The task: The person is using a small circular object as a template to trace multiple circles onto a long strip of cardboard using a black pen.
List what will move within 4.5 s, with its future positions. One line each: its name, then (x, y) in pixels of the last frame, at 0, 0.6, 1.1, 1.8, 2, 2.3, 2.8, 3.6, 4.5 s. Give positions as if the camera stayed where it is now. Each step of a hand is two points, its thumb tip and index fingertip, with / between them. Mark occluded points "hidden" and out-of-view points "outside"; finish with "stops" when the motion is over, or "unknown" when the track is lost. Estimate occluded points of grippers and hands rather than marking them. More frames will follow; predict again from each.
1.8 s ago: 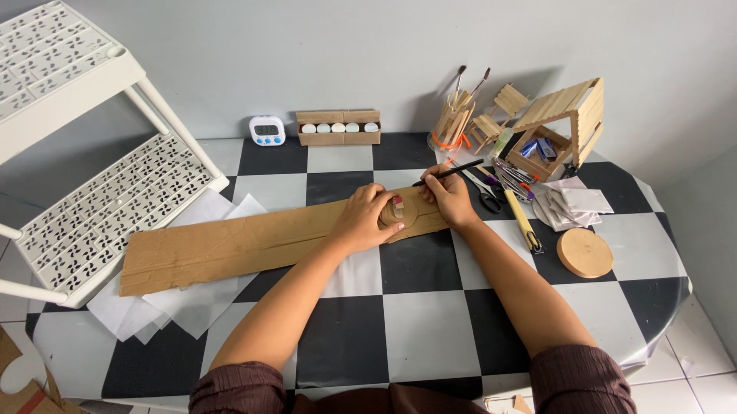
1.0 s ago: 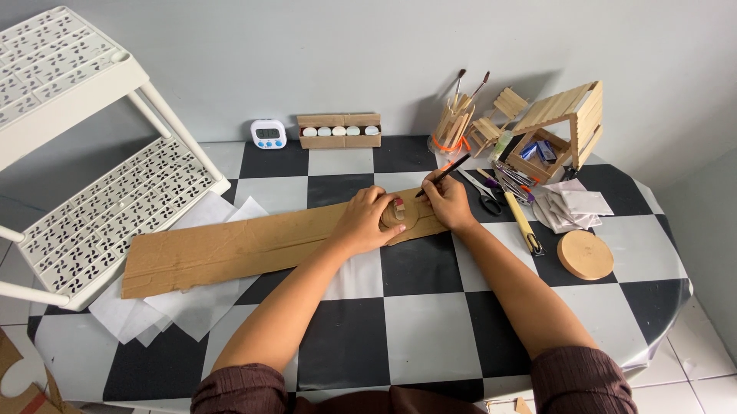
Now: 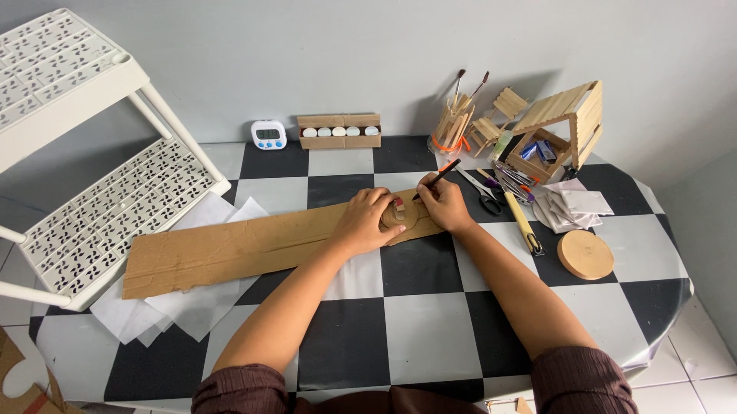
black pen: (436, 179) (431, 191) (425, 199) (417, 207) (414, 210) (413, 210) (409, 215) (414, 209) (439, 175)
left hand: (404, 228)/(396, 199) (403, 228)/(396, 200) (405, 229)/(395, 201) (403, 225)/(396, 203) (404, 224)/(396, 203) (405, 224)/(398, 204) (396, 222)/(395, 203) (404, 224)/(398, 204) (405, 239)/(404, 238)
right hand: (420, 187)/(415, 190) (417, 197)/(416, 198) (414, 210)/(415, 212) (409, 223)/(407, 226) (406, 226)/(402, 226) (403, 225)/(398, 226) (396, 228)/(393, 229) (402, 227)/(400, 226) (417, 180)/(410, 180)

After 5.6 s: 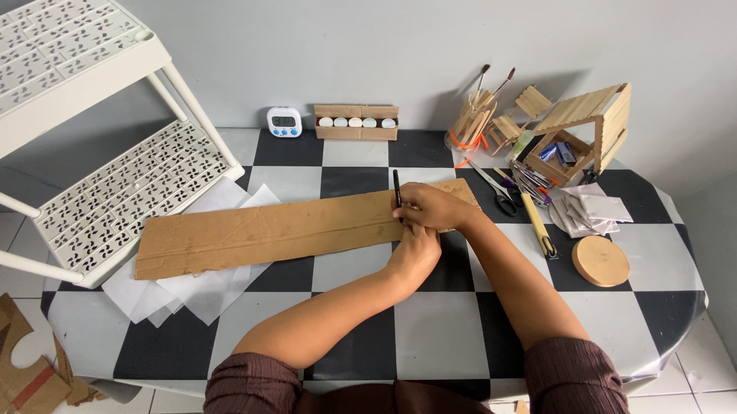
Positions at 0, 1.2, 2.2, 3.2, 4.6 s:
long cardboard strip: (309, 228) (309, 228) (309, 228) (327, 225) (335, 221)
black pen: (397, 193) (411, 171) (433, 173) (447, 180) (439, 174)
small round cardboard template: hidden (413, 206) (413, 207) (381, 204) (388, 207)
left hand: (418, 235)/(420, 238) (423, 235)/(422, 228) (417, 237)/(421, 231) (385, 227)/(389, 190) (393, 220)/(393, 194)
right hand: (392, 217)/(403, 215) (402, 185)/(402, 188) (424, 190)/(421, 190) (439, 174)/(443, 171) (422, 177)/(416, 174)

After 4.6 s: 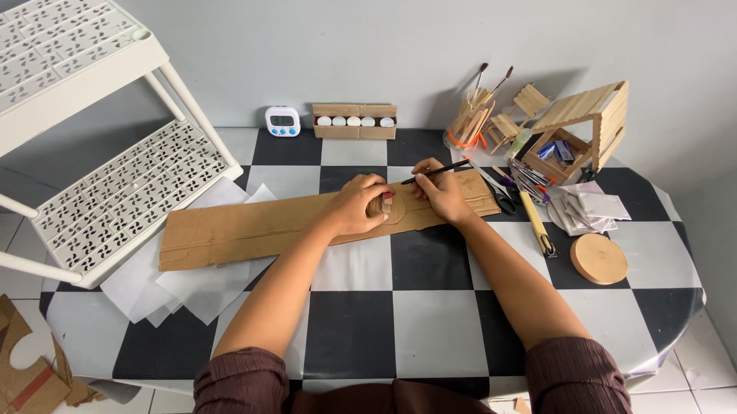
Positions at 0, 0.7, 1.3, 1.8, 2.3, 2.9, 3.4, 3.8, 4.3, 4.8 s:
black pen: (435, 173) (428, 178) (423, 183) (419, 191) (416, 196) (403, 209) (402, 210) (403, 207) (396, 216) (393, 227)
right hand: (418, 175)/(412, 173) (411, 180)/(409, 183) (407, 186)/(406, 188) (406, 198)/(408, 203) (405, 203)/(405, 209) (396, 212)/(402, 213) (395, 214)/(399, 213) (391, 217)/(390, 217) (380, 224)/(376, 218) (374, 229)/(371, 220)

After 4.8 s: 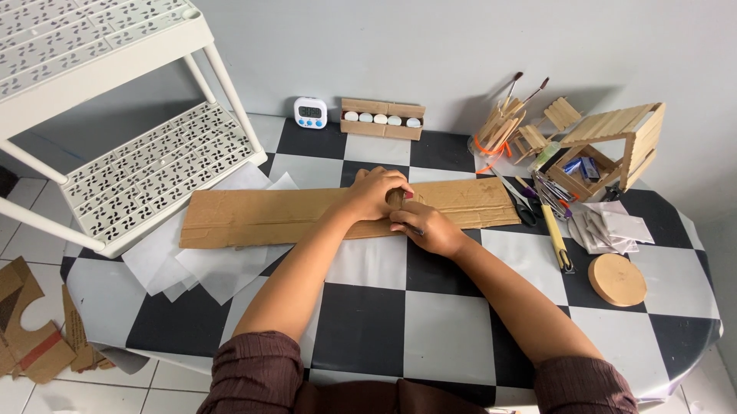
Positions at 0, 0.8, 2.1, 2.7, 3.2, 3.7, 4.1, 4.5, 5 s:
long cardboard strip: (349, 214) (349, 214) (349, 214) (349, 214) (349, 214) (349, 214) (346, 212) (347, 218) (346, 231)
black pen: (411, 228) (464, 165) (384, 183) (394, 173) (416, 165) (428, 160) (445, 190) (449, 200) (457, 221)
small round cardboard template: (401, 201) (405, 204) (401, 214) (402, 208) (404, 203) (406, 202) (404, 201) (377, 181) (372, 176)
left hand: (401, 213)/(408, 196) (416, 221)/(418, 237) (420, 240)/(414, 244) (420, 235)/(414, 236) (419, 232)/(413, 230) (414, 229)/(417, 228) (407, 220)/(412, 180) (382, 199)/(383, 159) (376, 193)/(377, 154)
right hand: (392, 227)/(389, 218) (438, 170)/(436, 165) (382, 205)/(387, 205) (388, 189)/(385, 190) (411, 181)/(410, 180) (421, 175)/(417, 169) (441, 204)/(445, 186) (445, 220)/(446, 189) (456, 250)/(449, 206)

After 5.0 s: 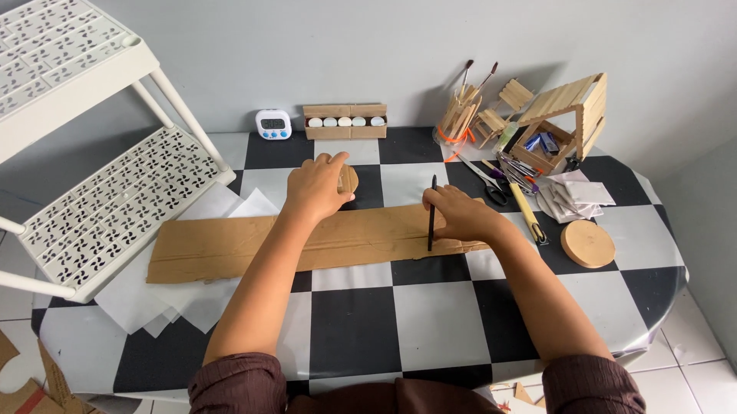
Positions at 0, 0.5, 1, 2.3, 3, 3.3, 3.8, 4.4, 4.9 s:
long cardboard strip: (325, 239) (340, 227) (393, 214) stops
black pen: (432, 213) (444, 195) (490, 180) (471, 181) (444, 183) (440, 187) (437, 198) (430, 209) (430, 202)
small round cardboard template: (342, 181) (340, 173) (390, 201) (400, 214) stops
left hand: (349, 197)/(344, 159) (344, 191)/(339, 153) (387, 221)/(400, 186) (405, 236)/(408, 195) (402, 234)/(403, 193) (401, 235)/(401, 193) (403, 234)/(403, 195) stops
right hand: (435, 241)/(422, 200) (449, 209)/(442, 191) (491, 191)/(480, 172) (453, 169)/(441, 157) (423, 195)/(420, 195) (421, 199)/(419, 197) (422, 208)/(419, 207) (416, 221)/(415, 221) (419, 220)/(416, 220)

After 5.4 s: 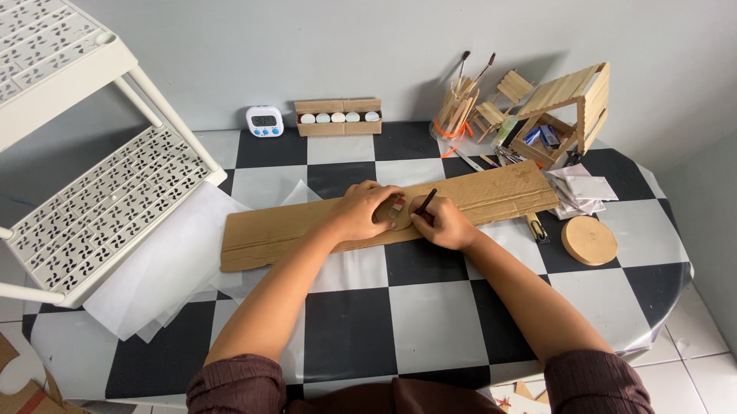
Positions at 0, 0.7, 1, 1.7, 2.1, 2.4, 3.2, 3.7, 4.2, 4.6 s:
black pen: (424, 205) (422, 215) (421, 213) (451, 180) (451, 171) (396, 180) (374, 198) (373, 195) (374, 189) (379, 181)
left hand: (396, 226)/(403, 194) (392, 220)/(403, 195) (393, 222)/(403, 196) (391, 221)/(401, 194) (404, 236)/(407, 237) (409, 247)/(408, 238) (438, 263)/(414, 233) (436, 258)/(415, 232) (434, 258)/(415, 233) (435, 257)/(411, 237)
right hand: (412, 217)/(410, 216) (399, 229)/(395, 226) (403, 229)/(398, 226) (427, 192)/(422, 195) (423, 184)/(419, 180) (382, 201)/(379, 199) (376, 223)/(379, 222) (374, 222)/(381, 220) (374, 213)/(379, 209) (371, 204)/(374, 203)

